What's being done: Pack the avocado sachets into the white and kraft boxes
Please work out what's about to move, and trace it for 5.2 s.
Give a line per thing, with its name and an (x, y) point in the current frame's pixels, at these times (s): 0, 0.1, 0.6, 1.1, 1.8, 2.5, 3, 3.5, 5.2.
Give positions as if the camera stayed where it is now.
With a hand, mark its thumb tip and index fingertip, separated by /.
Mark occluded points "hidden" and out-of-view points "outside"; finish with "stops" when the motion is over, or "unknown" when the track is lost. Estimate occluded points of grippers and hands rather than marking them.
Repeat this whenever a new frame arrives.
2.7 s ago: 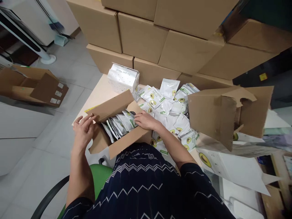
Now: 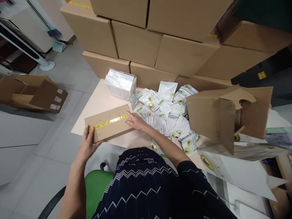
kraft box with yellow tape: (109, 123) (106, 118) (110, 107) (109, 106) (109, 104) (108, 98) stops
kraft box with notched flaps: (227, 117) (227, 117) (227, 117) (227, 117) (227, 117) (227, 117) (227, 117) hidden (117, 141)
left hand: (104, 139)/(94, 125) (97, 131)/(91, 116) (101, 117)/(92, 102) (100, 116)/(92, 100) (106, 115)/(106, 101) (101, 107)/(106, 94) (100, 109)/(100, 99) (123, 130)/(129, 129) (93, 157)/(91, 155)
right hand: (126, 121)/(125, 111) (121, 118)/(123, 109) (130, 85)/(135, 79) (127, 86)/(126, 92) (129, 87)/(126, 83) (129, 90)/(127, 87) (203, 128)/(204, 123) unknown

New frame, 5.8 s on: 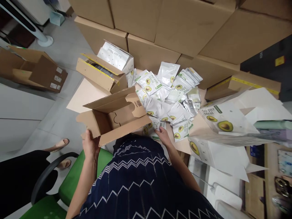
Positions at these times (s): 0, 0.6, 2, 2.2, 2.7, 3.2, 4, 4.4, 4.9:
kraft box with notched flaps: (114, 117) (115, 120) (123, 115) (123, 117) (122, 116) (121, 115) (122, 114) (119, 118) (123, 116)
white avocado sachet: (156, 128) (148, 105) (113, 122) (111, 125) (105, 123) (109, 124) (108, 123) (108, 125) hidden
white avocado sachet: hidden (155, 133) (155, 133) (155, 133) (155, 133) (157, 129) (170, 129) (114, 114) (108, 124)
left hand: (91, 128)/(93, 127) (101, 127)/(95, 117) (108, 142)/(113, 132) (107, 142)/(108, 128) (105, 138)/(112, 128) (106, 137)/(112, 129) (107, 137)/(112, 129) (109, 137)/(113, 130) (110, 139)/(113, 130)
right hand: (154, 129)/(154, 129) (161, 113)/(161, 114) (111, 122)/(111, 122) (110, 126)/(111, 126) (111, 138)/(111, 138) (154, 127)/(157, 126) (171, 126)/(169, 126) (129, 116)/(126, 111) (114, 126)/(113, 124)

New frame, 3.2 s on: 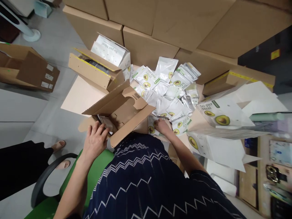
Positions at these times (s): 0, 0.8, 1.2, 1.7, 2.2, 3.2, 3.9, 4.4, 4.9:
white avocado sachet: (156, 127) (170, 126) (113, 114) (106, 124) (104, 124) hidden hidden hidden hidden
white avocado sachet: hidden hidden hidden hidden (161, 109) (171, 109) (102, 113) (99, 122) (101, 121)
right hand: (153, 124)/(156, 123) (170, 123)/(169, 122) (128, 114)/(125, 109) (113, 125)/(112, 124) (111, 131)/(114, 132) (165, 110)/(163, 108) (119, 116)/(114, 115) (108, 131)/(108, 124) unknown

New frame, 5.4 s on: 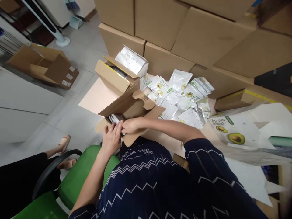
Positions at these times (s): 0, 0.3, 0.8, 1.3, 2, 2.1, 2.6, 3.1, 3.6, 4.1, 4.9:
white avocado sachet: hidden (168, 111) (166, 111) (174, 108) (170, 112) (171, 107) (183, 73) (121, 117) (120, 120) hidden hidden
white avocado sachet: hidden hidden hidden hidden hidden hidden hidden (165, 110) (165, 110) (164, 110) (175, 85)

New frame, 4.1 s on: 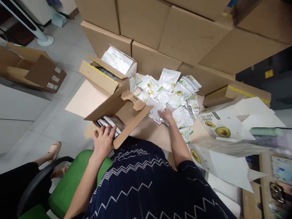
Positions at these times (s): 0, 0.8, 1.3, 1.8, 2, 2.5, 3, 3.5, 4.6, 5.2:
white avocado sachet: (156, 109) (160, 85) (117, 118) (113, 121) hidden hidden hidden hidden hidden hidden
white avocado sachet: (150, 86) (150, 86) (150, 86) (150, 86) (150, 86) (150, 88) (158, 82) (118, 113) hidden hidden
left hand: (111, 137)/(115, 126) (114, 138)/(116, 126) (113, 138)/(116, 127) (111, 140)/(117, 123) (114, 138)/(120, 125) (113, 138)/(120, 127) (116, 137)/(121, 127) (116, 140)/(121, 127) (118, 139)/(121, 122) (118, 139)/(121, 123)
right hand: (160, 110)/(162, 110) (178, 88)/(172, 82) (118, 115)/(115, 114) (117, 123)/(118, 124) (120, 119)/(117, 121) (149, 91)/(154, 95) (162, 86)/(169, 88) (122, 113)/(121, 115) (152, 88)/(155, 90) (153, 89)/(156, 89)

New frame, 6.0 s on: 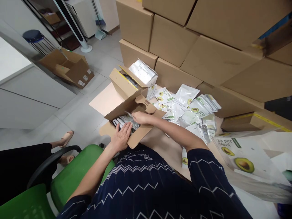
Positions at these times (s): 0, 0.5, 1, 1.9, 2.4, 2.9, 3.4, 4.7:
white avocado sachet: (163, 96) (163, 96) (153, 103) (132, 117) (131, 116) hidden hidden hidden
white avocado sachet: hidden hidden hidden (154, 94) (154, 94) (154, 94) (154, 95) (137, 114)
left hand: (126, 141)/(133, 125) (126, 141)/(134, 124) (128, 140)/(134, 125) (128, 142)/(134, 128) (128, 138)/(140, 126) (132, 129)/(136, 122) (131, 131)/(137, 123) (134, 126)/(138, 113)
right hand: (134, 120)/(134, 119) (154, 99)/(153, 102) unknown

